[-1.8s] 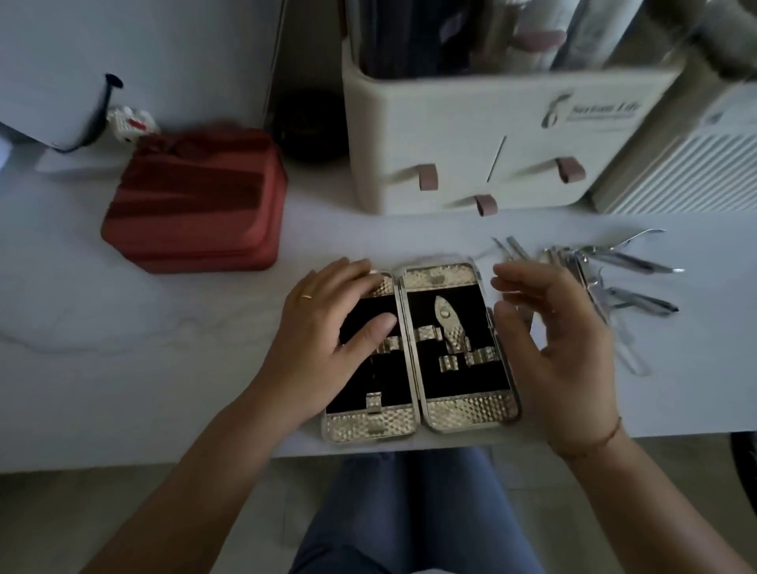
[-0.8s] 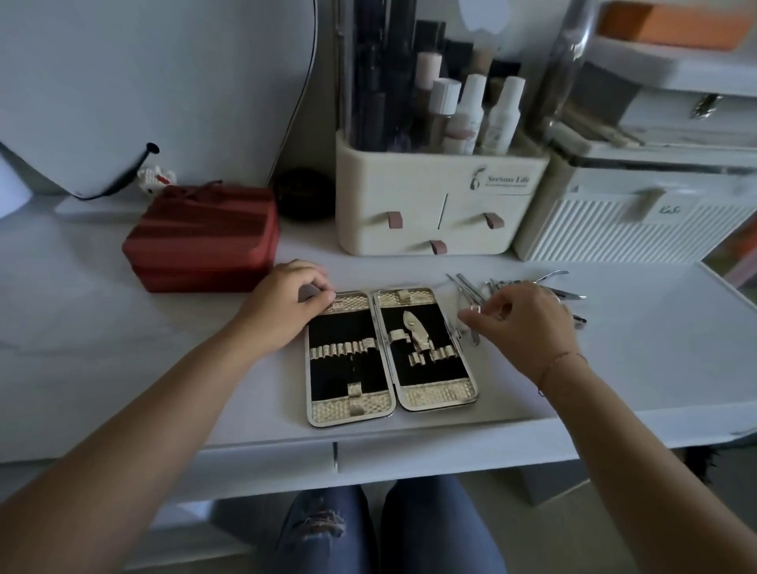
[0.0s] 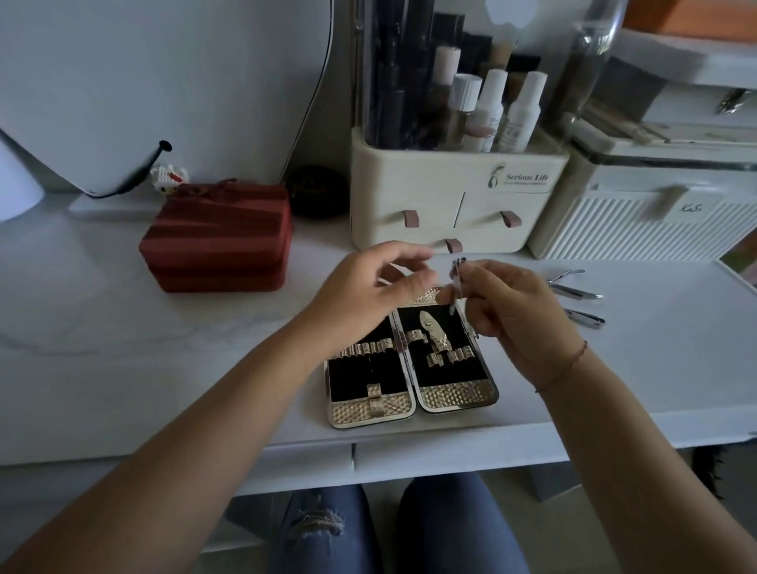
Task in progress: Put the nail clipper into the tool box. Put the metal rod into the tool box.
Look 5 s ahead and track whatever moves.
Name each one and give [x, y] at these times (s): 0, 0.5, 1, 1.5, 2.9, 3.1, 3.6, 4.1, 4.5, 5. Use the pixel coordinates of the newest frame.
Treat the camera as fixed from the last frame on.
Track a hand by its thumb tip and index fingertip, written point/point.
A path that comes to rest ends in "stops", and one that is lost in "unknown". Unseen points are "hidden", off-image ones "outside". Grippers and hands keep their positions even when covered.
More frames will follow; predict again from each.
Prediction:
small silver nail clipper: [458, 278] [409, 293] [422, 283] [416, 303] [427, 295] [416, 297] [422, 299] [428, 302] stops
left hand: [440, 277]/[439, 257] [433, 287]/[427, 280] [413, 288]/[418, 298] [416, 299]/[413, 314] [403, 318]/[392, 284] [402, 319]/[392, 285] [433, 282]/[418, 287] [411, 292]/[412, 287] [408, 295]/[408, 282] [360, 306]/[355, 288]
right hand: [457, 267]/[449, 283] [432, 288]/[412, 300] [444, 283]/[441, 300] [429, 293]/[426, 286] [433, 269]/[440, 274] [420, 280]/[427, 281] [429, 288]/[429, 284] [450, 276]/[444, 277] [535, 296]/[530, 294] [495, 297]/[502, 302]

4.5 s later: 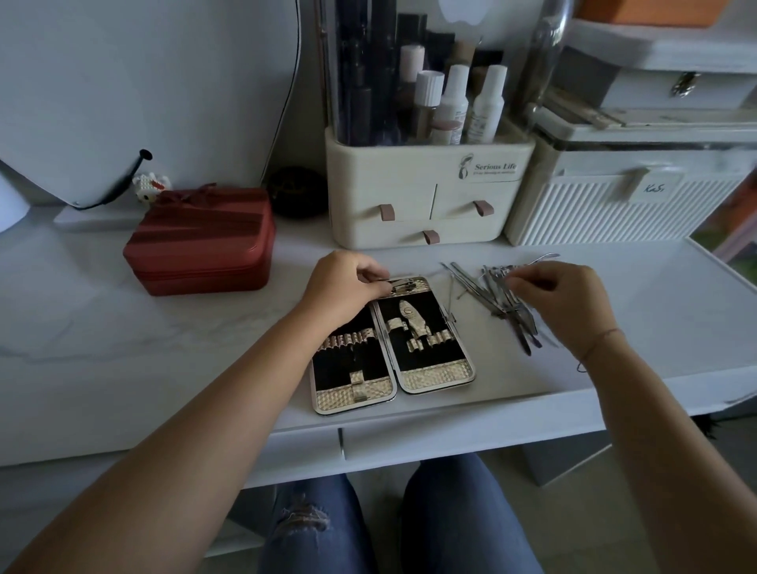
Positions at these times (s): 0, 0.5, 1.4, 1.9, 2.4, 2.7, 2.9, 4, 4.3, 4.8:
thin metal rod: [461, 282] [465, 279] [430, 269] [464, 281] [417, 273] [436, 301] [428, 308] [447, 330] stops
left hand: [389, 286]/[388, 274] [342, 298]/[338, 282] [351, 271]/[354, 263] [389, 269]/[388, 268] [427, 265]/[431, 269] [449, 291]/[448, 302] [444, 292]/[446, 303] [382, 306]/[375, 273] stops
right hand: [509, 279]/[505, 278] [473, 284]/[480, 288] [444, 274]/[449, 283] [479, 283]/[480, 294] [440, 269]/[438, 274] [438, 269]/[429, 273] [436, 270]/[431, 273] [435, 309]/[431, 306] [438, 300]/[434, 294] [475, 287]/[487, 294]

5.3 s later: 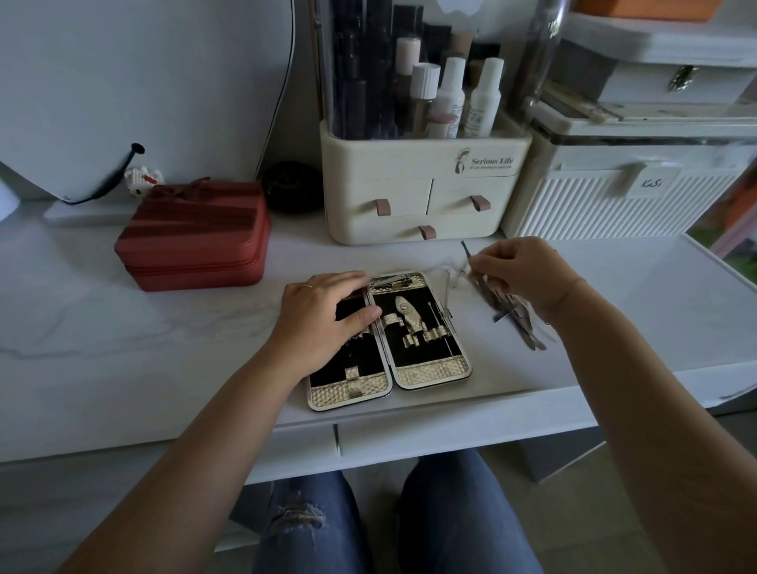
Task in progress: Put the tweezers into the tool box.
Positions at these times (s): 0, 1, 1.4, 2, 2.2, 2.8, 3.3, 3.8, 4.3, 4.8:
slim metal tweezers: [475, 270] [317, 303] [327, 300] [327, 329] stops
flat metal cuticle tool: hidden hidden hidden hidden hidden hidden [482, 269] [467, 254] [364, 277] [343, 295]
left hand: [378, 302]/[370, 270] [308, 296]/[308, 279] stops
right hand: [469, 261]/[473, 275] [316, 284]/[314, 271] [328, 278]/[325, 269] [323, 300]/[321, 290] [323, 311]/[317, 294] [478, 270]/[487, 270] [481, 270]/[483, 279] [459, 249]/[464, 243] [352, 268]/[356, 267] [330, 291]/[333, 273]

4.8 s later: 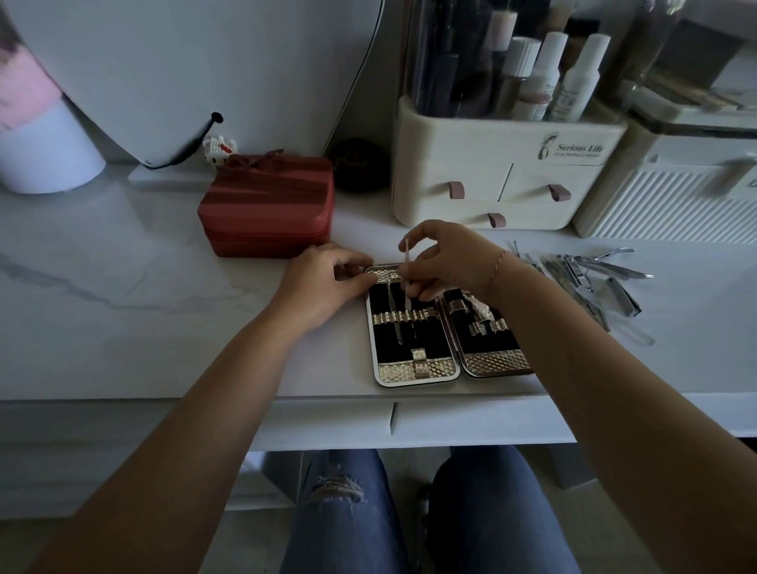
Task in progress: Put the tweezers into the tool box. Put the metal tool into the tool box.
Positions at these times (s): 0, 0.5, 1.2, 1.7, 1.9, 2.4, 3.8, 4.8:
flat metal cuticle tool: [407, 277] [405, 280] [401, 288] [405, 295] [406, 300] [409, 311] [410, 317] [410, 317]
narrow flat metal tool: hidden hidden hidden hidden hidden hidden [519, 264] [395, 258]
right hand: [398, 271]/[400, 254] [396, 262]/[404, 246] [397, 274]/[402, 270] [390, 251]/[416, 272] [395, 259]/[412, 272] [394, 275]/[418, 290] [512, 257]/[517, 266] [389, 252]/[378, 265]

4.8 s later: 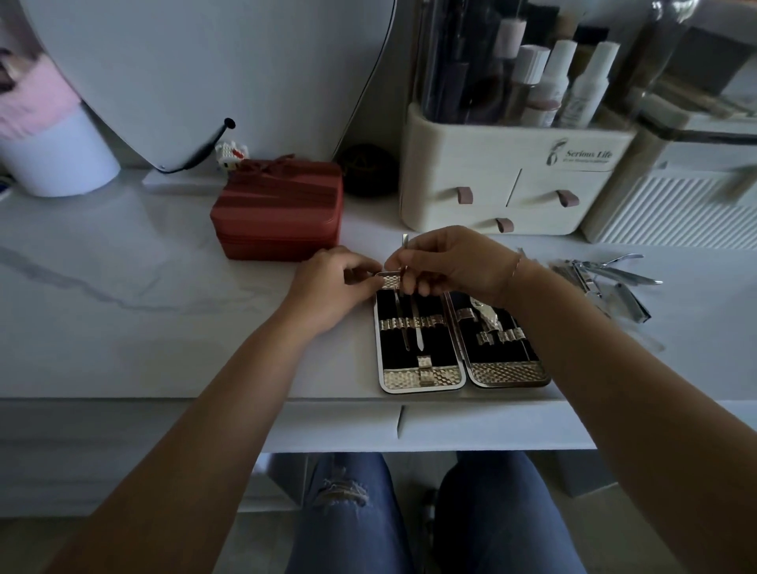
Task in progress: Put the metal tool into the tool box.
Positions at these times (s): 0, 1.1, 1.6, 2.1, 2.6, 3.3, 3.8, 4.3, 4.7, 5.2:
narrow flat metal tool: [403, 263] [383, 294] [382, 300] [383, 302] [383, 307] [381, 306] [382, 307] stops
right hand: [398, 256]/[387, 269] [376, 288]/[392, 298] [394, 266]/[390, 267] [386, 272]/[379, 263] [417, 284]/[374, 268] [436, 292]/[372, 264] [416, 279]/[379, 272] [370, 285]/[386, 279] [370, 287]/[388, 280] [369, 280]/[396, 282]

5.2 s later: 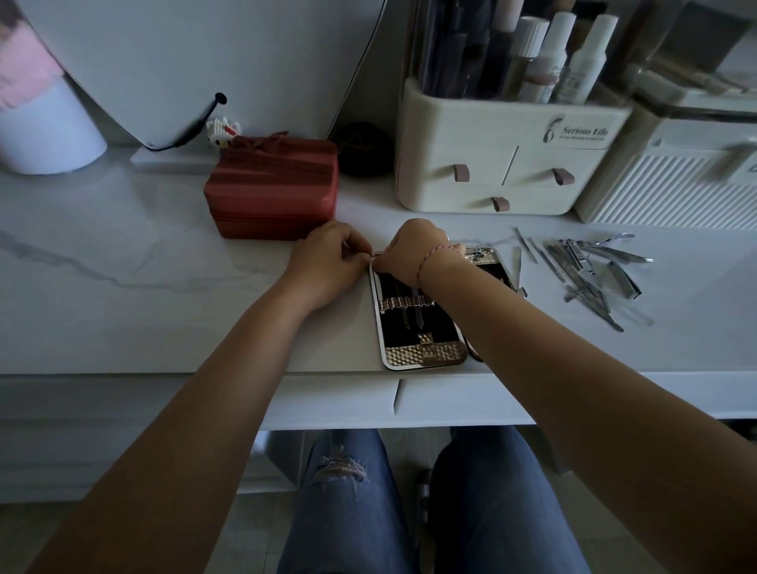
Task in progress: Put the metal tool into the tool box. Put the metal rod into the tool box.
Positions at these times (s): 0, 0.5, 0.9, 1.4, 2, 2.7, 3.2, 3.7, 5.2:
metal rod with rounded tip: [517, 267] [517, 267] [517, 267] [517, 267] [517, 267] [521, 265] [518, 261] [513, 251] [505, 310]
right hand: [366, 258]/[393, 259] [387, 255]/[369, 246] [387, 290]/[377, 277] [393, 278]/[371, 264] [417, 274]/[398, 261] [526, 253]/[539, 265] [523, 258]/[538, 270] [509, 236]/[496, 215] [543, 237]/[552, 233]

